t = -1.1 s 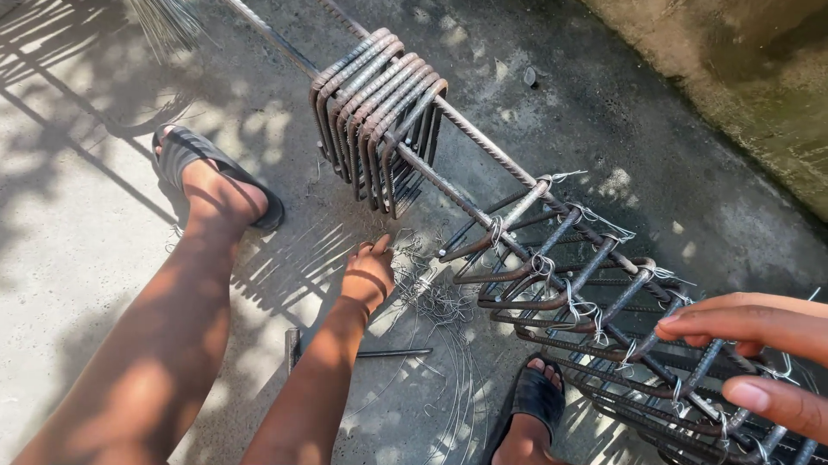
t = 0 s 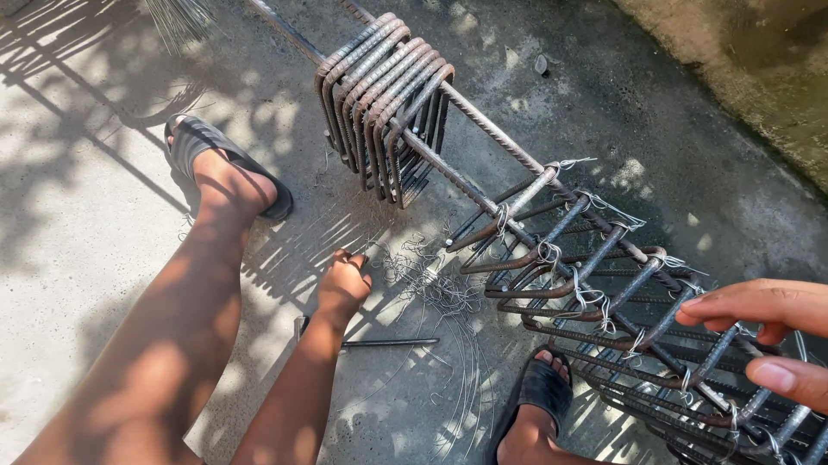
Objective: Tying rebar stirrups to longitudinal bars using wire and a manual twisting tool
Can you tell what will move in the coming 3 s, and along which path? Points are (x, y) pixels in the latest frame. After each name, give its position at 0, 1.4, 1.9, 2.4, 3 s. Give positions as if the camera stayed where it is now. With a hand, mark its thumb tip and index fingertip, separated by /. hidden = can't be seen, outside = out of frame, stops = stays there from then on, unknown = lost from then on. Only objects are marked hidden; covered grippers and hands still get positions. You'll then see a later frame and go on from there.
short bent piece of tie wire: (367, 248) (488, 337) (541, 337) (562, 355) (558, 277)
left hand: (364, 273)/(363, 260) (475, 319)/(521, 335) (537, 328)/(534, 365) (522, 385)/(502, 353) (546, 262)/(582, 203)
right hand: (754, 371)/(699, 303) (621, 403)/(589, 329) (581, 360)/(570, 347) (620, 376)/(625, 401) (627, 329)/(582, 345)

